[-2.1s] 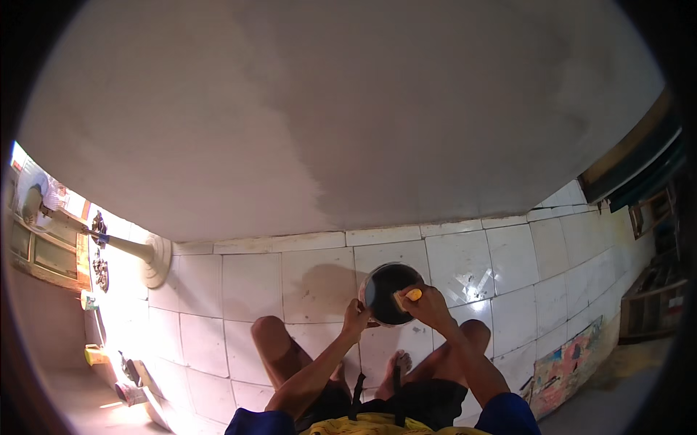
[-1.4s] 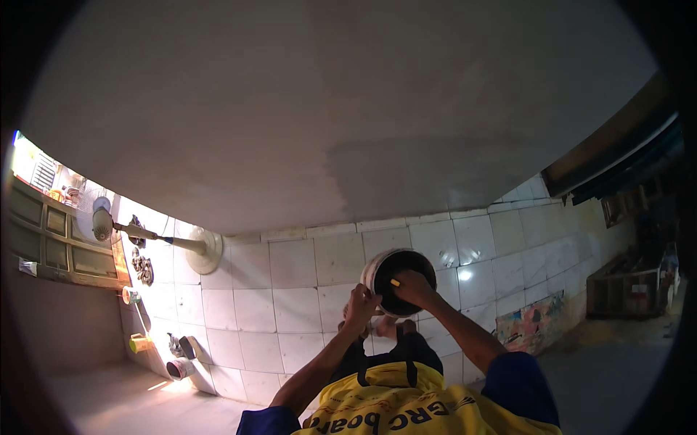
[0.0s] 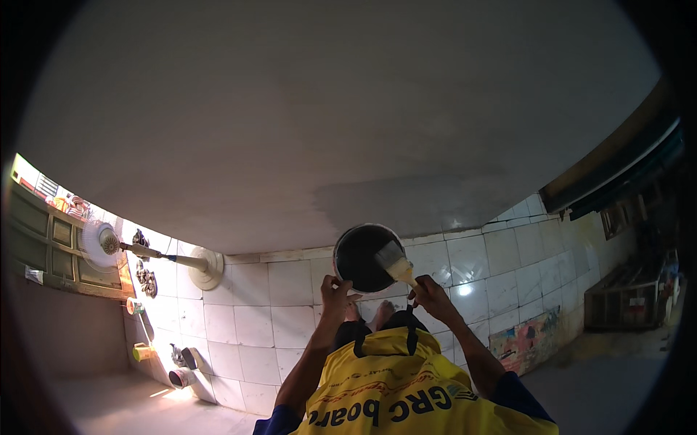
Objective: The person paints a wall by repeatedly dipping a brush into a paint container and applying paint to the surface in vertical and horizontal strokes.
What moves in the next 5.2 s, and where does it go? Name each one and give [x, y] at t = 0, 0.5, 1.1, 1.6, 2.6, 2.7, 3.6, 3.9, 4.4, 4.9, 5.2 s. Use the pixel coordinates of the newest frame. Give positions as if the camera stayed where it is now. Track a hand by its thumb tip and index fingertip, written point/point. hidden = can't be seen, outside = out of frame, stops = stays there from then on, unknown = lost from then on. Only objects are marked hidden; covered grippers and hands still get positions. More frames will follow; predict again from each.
small paint bucket: [368, 258] [347, 263] [324, 274] [323, 275] [306, 284] [306, 286] [343, 281] [364, 283] [379, 289] [387, 289] [397, 289]
paintbrush with yellow handle: [402, 271] [357, 214] [393, 212] [354, 202] [438, 195] [451, 196] [484, 196] [408, 204] [466, 203] [489, 205] [447, 208]
left hand: [350, 281]/[342, 282] [329, 284]/[321, 286] [307, 296]/[301, 298] [305, 297]/[300, 299] [291, 306]/[286, 309] [291, 307]/[286, 310] [332, 305]/[327, 308] [354, 306]/[349, 311] [371, 311]/[365, 317] [380, 309]/[373, 314] [387, 308]/[380, 315]
right hand: [415, 289]/[412, 284] [374, 235]/[371, 220] [398, 228]/[399, 218] [363, 213]/[359, 219] [440, 210]/[433, 216] [446, 206]/[440, 211] [478, 209]/[479, 210] [416, 222]/[418, 216] [460, 217]/[463, 213] [489, 215]/[489, 215] [442, 224]/[444, 219]

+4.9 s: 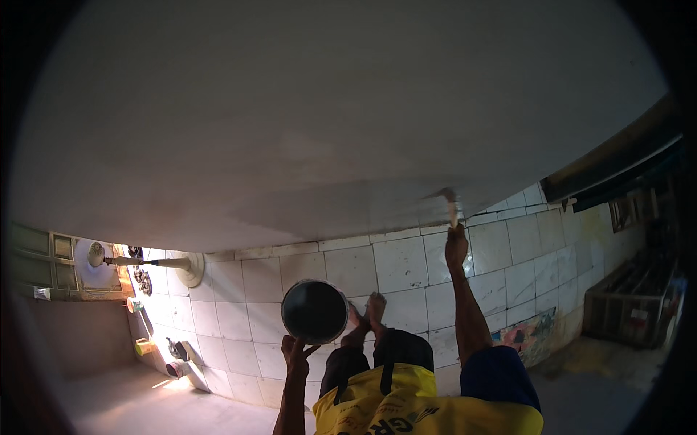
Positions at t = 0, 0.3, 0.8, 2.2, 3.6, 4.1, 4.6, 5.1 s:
small paint bucket: [315, 312] [326, 312] [349, 330] [321, 315] [294, 318] [278, 322] [272, 324] [253, 322]
paintbrush with yellow handle: [453, 213] [400, 216] [460, 215] [508, 200] [380, 218] [264, 236] [364, 217] [285, 228]
left hand: [302, 334]/[300, 337] [311, 334]/[306, 337] [342, 353]/[338, 359] [312, 339]/[308, 343] [285, 341]/[282, 344] [271, 346]/[269, 349] [267, 348]/[265, 350] [246, 344]/[246, 346]
right hand: [451, 227]/[453, 226] [392, 235]/[396, 228] [454, 231]/[456, 228] [501, 218]/[500, 219] [379, 236]/[379, 236] [269, 251]/[276, 250] [357, 229]/[357, 232] [283, 235]/[289, 240]

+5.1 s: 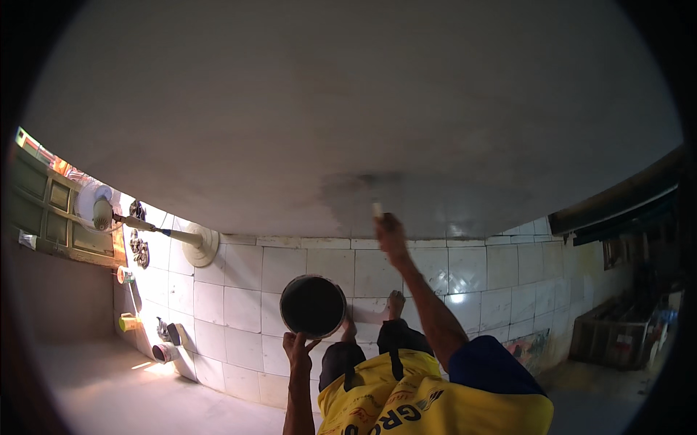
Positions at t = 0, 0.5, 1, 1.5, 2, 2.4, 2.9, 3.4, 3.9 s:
small paint bucket: [314, 307] [289, 302] [296, 296] [296, 296] [305, 292] [312, 293] [308, 296] [319, 284] [328, 282]
paintbrush with yellow handle: [378, 211] [311, 199] [410, 203] [408, 193] [368, 201] [471, 209] [343, 203] [399, 229] [332, 278]
left hand: [303, 331]/[299, 334] [280, 325]/[275, 330] [283, 320]/[279, 322] [284, 318]/[280, 320] [292, 314]/[287, 317] [296, 317]/[292, 320] [296, 318]/[291, 322] [306, 309]/[300, 312] [315, 306]/[308, 308]
right hand: [377, 217]/[378, 224] [314, 217]/[315, 223] [394, 210]/[391, 216] [413, 209]/[410, 211] [371, 209]/[370, 216] [453, 216]/[448, 221] [349, 215]/[350, 224] [408, 247]/[406, 246] [342, 277]/[339, 269]

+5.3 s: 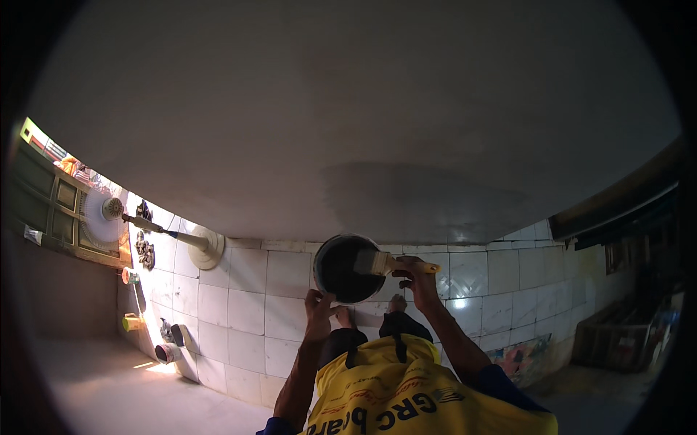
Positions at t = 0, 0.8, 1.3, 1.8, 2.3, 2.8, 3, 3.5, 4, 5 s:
small paint bucket: [350, 269] [338, 260] [334, 286] [333, 288] [337, 288] [320, 294] [307, 298] [287, 300] [283, 302] [283, 305]
paintbrush with yellow handle: [390, 264] [452, 203] [481, 199] [490, 202] [405, 196] [414, 192] [330, 191] [396, 194] [396, 190] [300, 198]
left hand: [330, 295]/[325, 296] [322, 288]/[318, 291] [321, 312]/[317, 315] [321, 315]/[316, 316] [324, 316]/[320, 316] [306, 319]/[303, 321] [293, 321]/[291, 324] [274, 323]/[272, 326] stops
right hand: [408, 262]/[401, 260] [458, 219]/[457, 207] [472, 217]/[472, 207] [483, 216]/[481, 208] [406, 218]/[408, 209] [399, 211]/[399, 205] [333, 208]/[331, 201] [379, 210]/[381, 202] [380, 211]/[380, 202] [306, 220]/[302, 211]

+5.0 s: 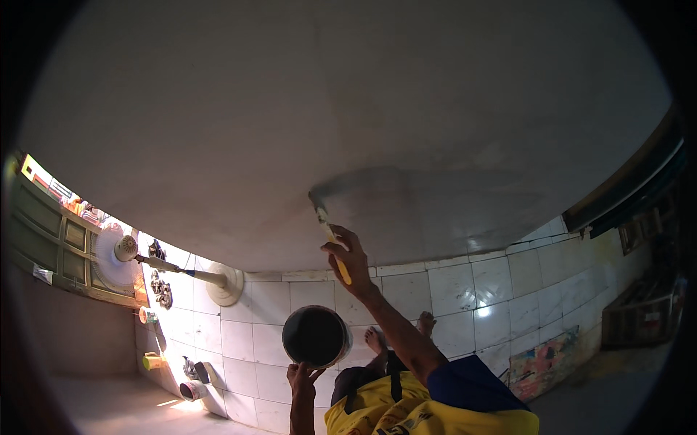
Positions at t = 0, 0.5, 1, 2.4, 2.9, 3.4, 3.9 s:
small paint bucket: [317, 337] [319, 335] [343, 321] [352, 319] [353, 319] [367, 319] [379, 317]
paintbrush with yellow handle: [328, 229] [403, 233] [397, 251] [365, 198] [515, 188] [559, 195] [481, 210]
left hand: [306, 359]/[303, 363] [308, 358]/[305, 361] [333, 347]/[329, 349] [342, 344]/[337, 346] [345, 343]/[342, 346] [360, 343]/[356, 345] [369, 345]/[363, 347]
right hand: [336, 251]/[332, 242] [408, 250]/[409, 242] [411, 267]/[403, 264] [379, 233]/[379, 209] [503, 214]/[506, 197] [553, 213]/[556, 199] [492, 230]/[489, 213]

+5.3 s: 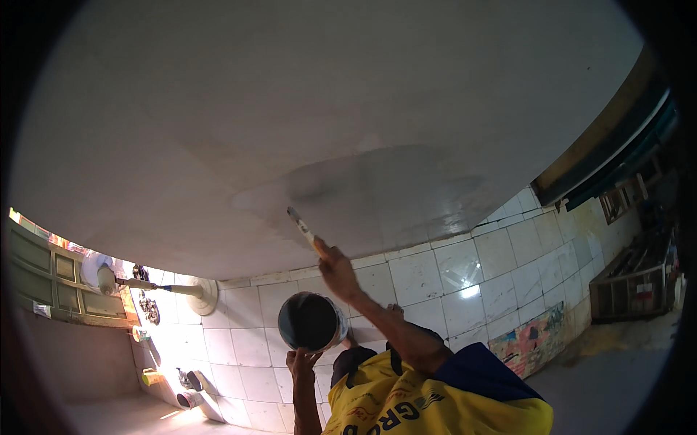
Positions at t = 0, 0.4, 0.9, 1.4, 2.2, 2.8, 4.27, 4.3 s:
small paint bucket: [311, 322] [300, 327] [275, 332] [271, 330] [270, 327] [270, 323] [265, 323] [264, 323]
paintbrush with yellow handle: [307, 232] [423, 199] [423, 201] [308, 224] [284, 247] [257, 212] [381, 179] [399, 177]
left hand: [304, 348]/[301, 350] [292, 351]/[291, 353] [268, 355]/[266, 356] [263, 355]/[262, 355] [263, 350]/[263, 351] [262, 346]/[263, 347] stops
right hand: [329, 259]/[327, 234] [409, 231]/[419, 210] [405, 231]/[415, 213] [317, 251]/[318, 232] [296, 292]/[292, 259] [269, 238]/[265, 231] [372, 207]/[370, 200] [380, 206]/[379, 199]

